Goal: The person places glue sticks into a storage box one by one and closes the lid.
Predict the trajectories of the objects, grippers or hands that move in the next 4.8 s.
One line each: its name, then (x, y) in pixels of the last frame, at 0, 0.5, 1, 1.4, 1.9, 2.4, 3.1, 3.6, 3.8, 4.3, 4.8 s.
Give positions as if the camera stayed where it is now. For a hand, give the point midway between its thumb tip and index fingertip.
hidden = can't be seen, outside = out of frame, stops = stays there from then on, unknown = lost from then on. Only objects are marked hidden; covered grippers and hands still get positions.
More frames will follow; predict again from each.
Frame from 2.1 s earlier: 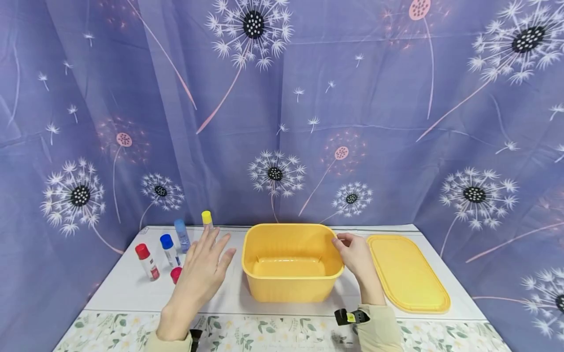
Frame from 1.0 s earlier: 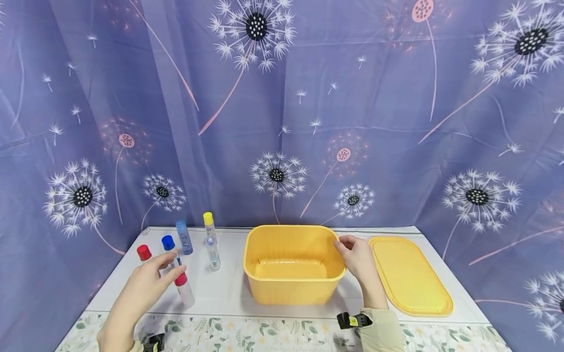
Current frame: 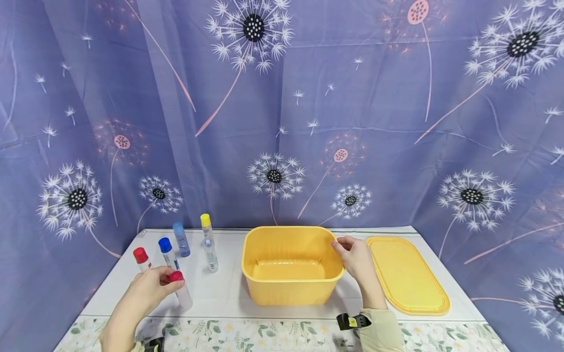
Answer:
pink-capped translucent glue stick: (182, 290) (180, 292) (180, 290) (183, 283) (186, 279) (189, 277) (195, 268) (200, 269) (201, 269) (206, 268) (225, 256)
left hand: (183, 281) (183, 282) (182, 279) (183, 275) (185, 268) (189, 265) (196, 259) (200, 259) (202, 259) (210, 256) (230, 244)

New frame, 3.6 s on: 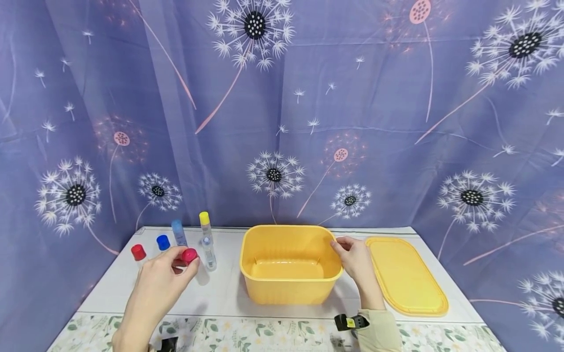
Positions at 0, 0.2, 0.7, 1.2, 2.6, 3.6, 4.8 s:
pink-capped translucent glue stick: (197, 266) (199, 266) (205, 264) (225, 252) (284, 241) (310, 253) (315, 256)
left hand: (198, 257) (201, 257) (209, 254) (229, 242) (291, 234) (314, 246) (317, 259)

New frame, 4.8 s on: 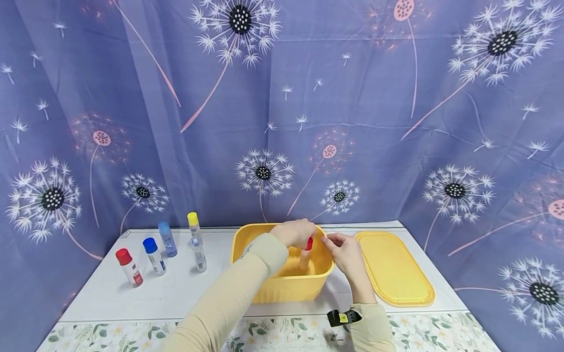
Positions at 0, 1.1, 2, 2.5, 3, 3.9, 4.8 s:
left hand: (308, 256) (311, 253) (314, 239) (301, 230) (269, 225) (221, 225) (204, 234)

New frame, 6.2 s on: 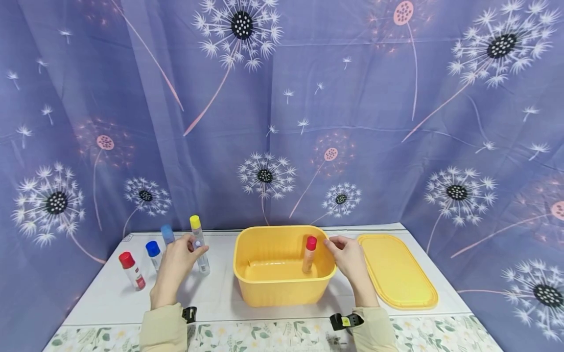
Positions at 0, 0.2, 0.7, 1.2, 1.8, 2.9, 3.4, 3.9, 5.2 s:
clear glue stick with pale lavender cap: (202, 258) (201, 255) (203, 243) (208, 234) (236, 218) (282, 225) (291, 237) (293, 245) (296, 252)
left hand: (205, 247) (204, 244) (205, 234) (209, 225) (241, 210) (291, 214) (298, 228) (300, 237) (300, 244)

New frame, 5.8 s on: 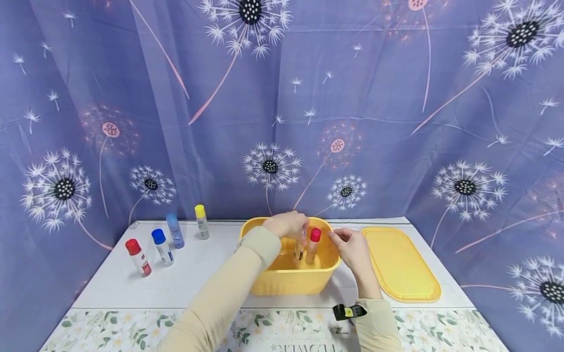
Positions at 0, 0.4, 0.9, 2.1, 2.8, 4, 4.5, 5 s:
red-capped glue stick with red label: (138, 257) (138, 257) (138, 257) (138, 257) (138, 257) (138, 257) (135, 249) (159, 234)
left hand: (307, 239) (309, 233) (294, 227) (190, 251) (136, 255) (138, 246) (139, 237) (164, 222)

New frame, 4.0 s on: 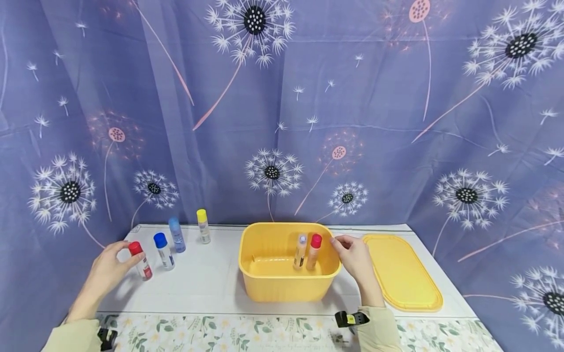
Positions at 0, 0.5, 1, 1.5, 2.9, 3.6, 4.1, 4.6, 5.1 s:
red-capped glue stick with red label: (140, 260) (138, 251) (163, 237) (204, 222) (282, 236) (285, 242) (287, 248) stops
left hand: (141, 249) (141, 240) (166, 226) (210, 215) (288, 233) (289, 240) (290, 244) stops

